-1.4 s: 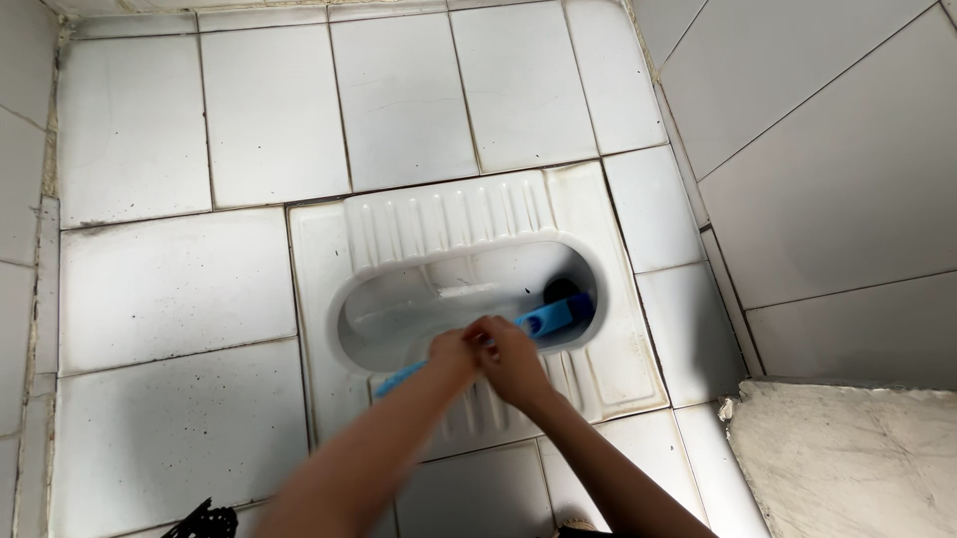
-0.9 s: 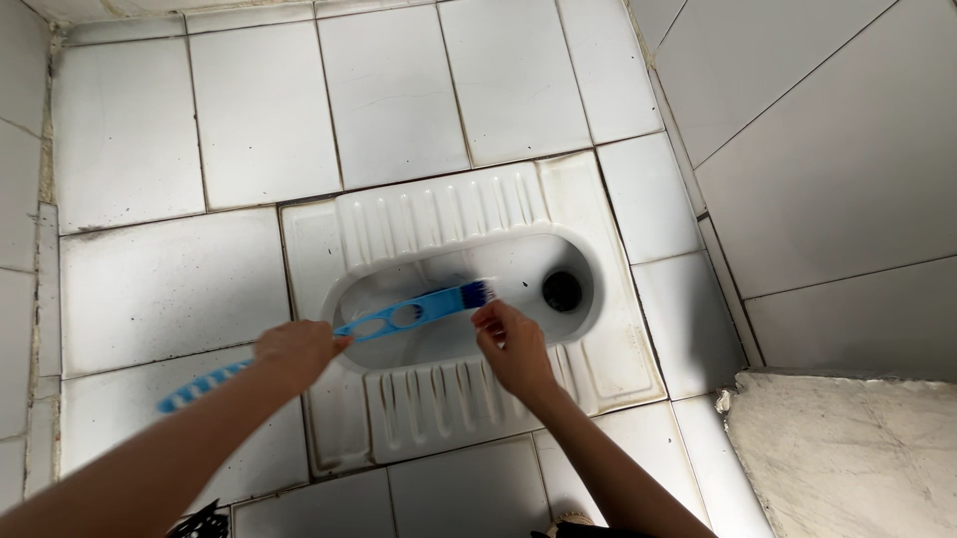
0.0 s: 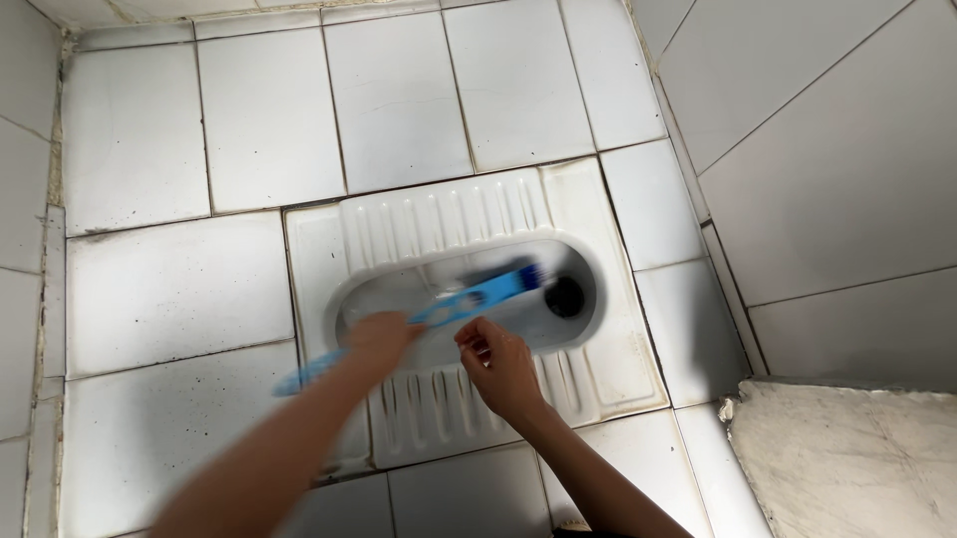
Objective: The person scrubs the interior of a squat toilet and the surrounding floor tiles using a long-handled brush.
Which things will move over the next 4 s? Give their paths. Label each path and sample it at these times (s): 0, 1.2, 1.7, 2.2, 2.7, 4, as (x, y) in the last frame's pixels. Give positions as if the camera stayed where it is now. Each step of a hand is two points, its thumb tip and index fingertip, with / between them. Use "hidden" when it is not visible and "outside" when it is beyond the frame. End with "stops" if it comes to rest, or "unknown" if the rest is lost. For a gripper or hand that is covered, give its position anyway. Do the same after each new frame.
blue long-handled toilet brush: (419, 321) (506, 326) (508, 321) (517, 292) (508, 331) (488, 316)
left hand: (426, 331)/(399, 346) (460, 396)/(459, 336) (463, 369)/(468, 336) (501, 306)/(485, 313) (475, 369)/(459, 376) (443, 302)/(437, 342)
right hand: (467, 349)/(462, 344) (492, 315)/(484, 321) (536, 299)/(534, 300) (524, 275)/(529, 280) (520, 308)/(545, 305) (483, 318)/(492, 310)

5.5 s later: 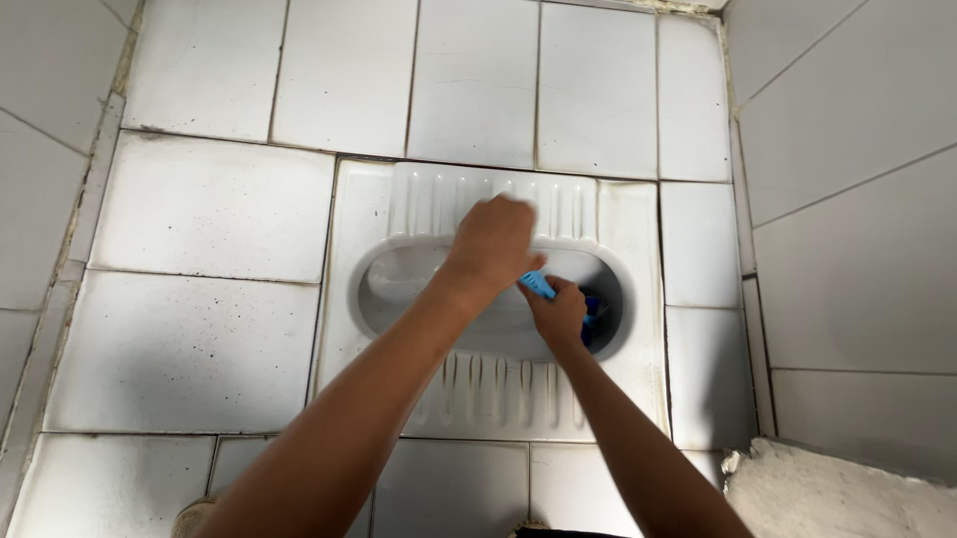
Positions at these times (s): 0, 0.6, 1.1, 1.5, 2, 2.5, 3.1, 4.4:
blue long-handled toilet brush: (546, 290) (520, 324) (514, 330) (573, 275) (536, 310) (527, 327) (528, 299) (528, 350)
left hand: (541, 264)/(516, 246) (474, 311)/(460, 335) (483, 316)/(465, 331) (564, 277)/(567, 262) (524, 304)/(497, 298) (497, 315)/(482, 325) (524, 288)/(506, 272) (509, 360)/(498, 379)
right hand: (519, 282)/(536, 303) (528, 342)/(538, 328) (507, 346)/(525, 345) (518, 272)/(532, 284) (513, 315)/(532, 321) (514, 346)/(528, 339) (510, 288)/(520, 287) (539, 371)/(543, 350)

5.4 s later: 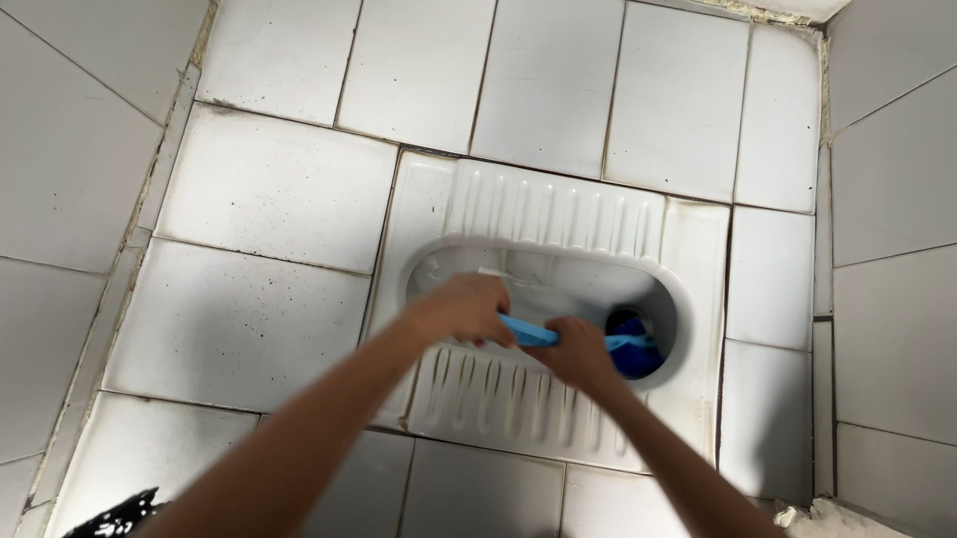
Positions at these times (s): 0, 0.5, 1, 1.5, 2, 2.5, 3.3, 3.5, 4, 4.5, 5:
blue long-handled toilet brush: (544, 336) (476, 315) (450, 303) (519, 298) (482, 321) (458, 310) (460, 301) (476, 303) (527, 311) (565, 312) (547, 320)
left hand: (508, 347)/(493, 335) (399, 305)/(429, 300) (369, 282)/(385, 285) (455, 286)/(461, 283) (409, 315)/(424, 311) (372, 297)/(378, 298) (378, 300)/(383, 303) (417, 331)/(415, 326) (491, 415)/(488, 378) (525, 393)/(524, 369) (481, 355)/(492, 321)
right hand: (521, 348)/(551, 352) (434, 315)/(463, 331) (402, 299)/(432, 321) (480, 294)/(502, 309) (440, 333)/(463, 337) (418, 328)/(440, 326) (438, 306)/(454, 305) (460, 311)/(469, 307) (502, 309)/(523, 309) (538, 316)/(545, 302) (562, 304)/(581, 300)

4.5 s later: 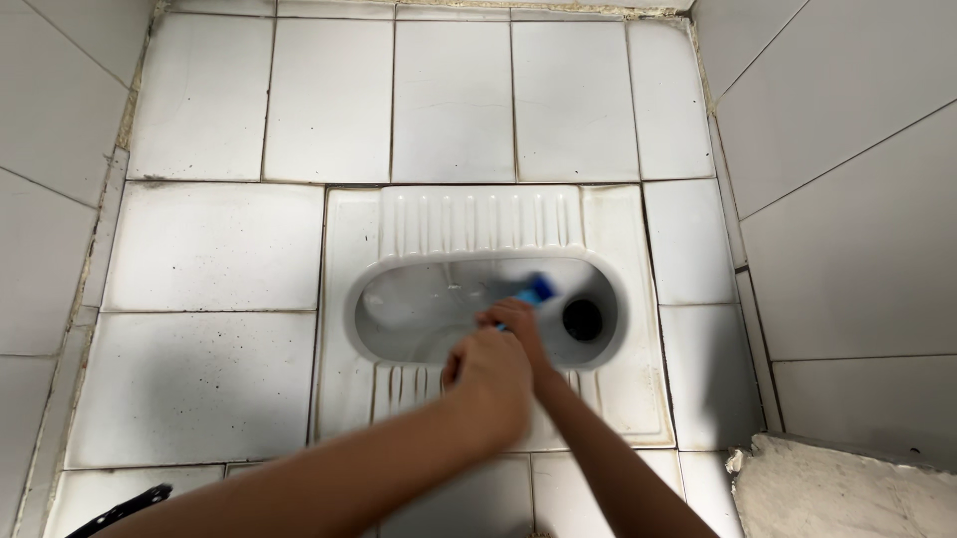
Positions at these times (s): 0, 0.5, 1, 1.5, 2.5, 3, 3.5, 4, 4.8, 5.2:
blue long-handled toilet brush: (502, 324) (494, 336) (548, 337) (576, 324) (565, 375) (524, 344) (524, 367) (499, 355) (482, 276) (450, 277)
left hand: (477, 410)/(473, 387) (432, 383)/(437, 348) (517, 375)/(526, 337) (575, 344)/(557, 318) (571, 367)/(546, 358) (523, 386)/(512, 347) (495, 402)/(508, 359) (483, 399)/(477, 376) (480, 293)/(469, 298) (380, 289)/(385, 297)
right hand: (481, 333)/(485, 319) (508, 318)/(528, 309) (574, 320)/(560, 311) (579, 314)/(582, 313) (558, 342)/(580, 320) (547, 271)/(549, 287) (584, 322)/(576, 328) (529, 293)/(530, 302) (506, 291)/(522, 249) (460, 309)/(475, 297)

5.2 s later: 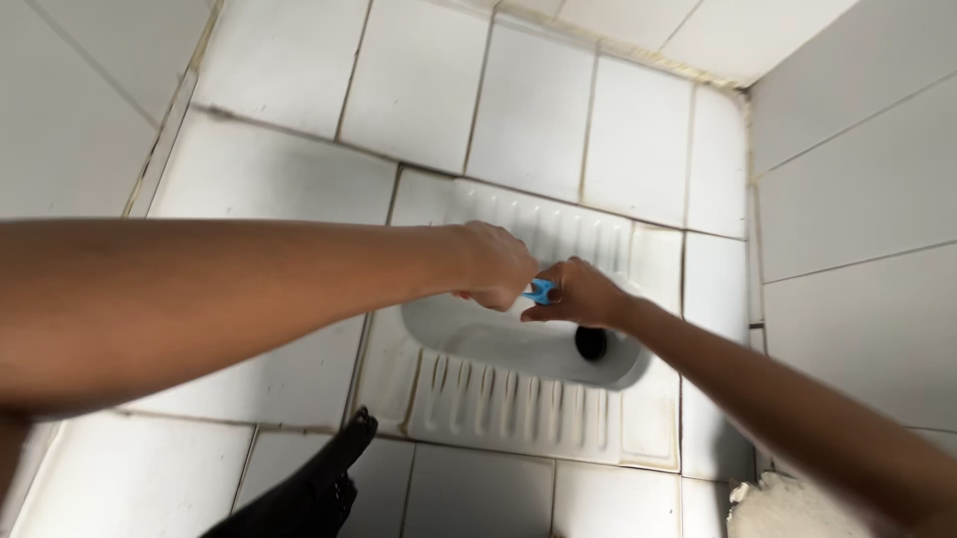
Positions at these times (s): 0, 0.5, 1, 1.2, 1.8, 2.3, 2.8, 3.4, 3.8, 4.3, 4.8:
blue long-handled toilet brush: (535, 290) (552, 289) (521, 308) (534, 307) (528, 273) (542, 271) (525, 252) (459, 228) (498, 229) (485, 225) (575, 265)
left hand: (479, 288)/(476, 295) (514, 290)/(518, 291) (478, 296)/(486, 289) (501, 310)/(503, 297) (493, 238)/(513, 243) (529, 231)/(532, 242) (512, 211)/(503, 218) (464, 175)/(451, 184) (508, 164)/(494, 175) (437, 244)/(478, 164) (595, 284)/(620, 245)
right hand: (529, 321)/(544, 313) (560, 316)/(574, 315) (531, 344)/(552, 345) (553, 343)/(574, 346) (523, 315)/(543, 323) (533, 314)/(549, 312) (512, 293)/(526, 301) (425, 261)/(441, 272) (460, 251)/(473, 263) (452, 247)/(461, 270) (479, 236)/(481, 236)

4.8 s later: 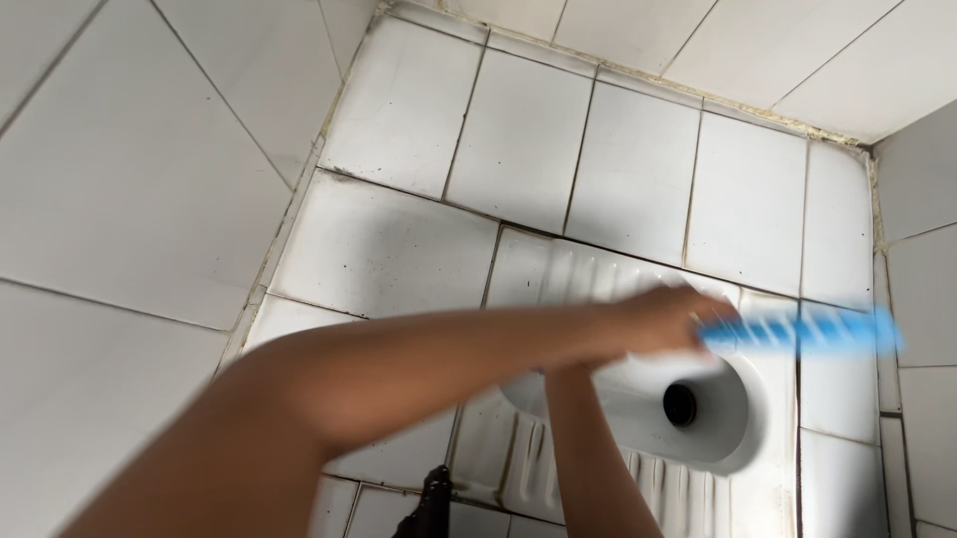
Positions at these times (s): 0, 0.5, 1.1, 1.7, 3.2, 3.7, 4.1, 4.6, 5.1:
blue long-handled toilet brush: (680, 335) (669, 392) (618, 445) (671, 464) (695, 481) (673, 479) (671, 460) (657, 446) (539, 461)
left hand: (708, 362)/(736, 321) (716, 400)/(728, 385) (620, 510)/(627, 457) (573, 402)/(590, 344) (609, 386)/(625, 334) (601, 390)/(622, 342) (582, 377)/(602, 329) (564, 379)/(584, 333) (603, 354)/(608, 309)
right hand: (573, 294)/(573, 293) (644, 375)/(614, 380) (580, 392)/(572, 404) (650, 385)/(655, 403) (696, 405)/(701, 420) (717, 445)/(712, 454) (710, 412)/(700, 427) (689, 387)/(688, 402) (524, 411)/(534, 403)

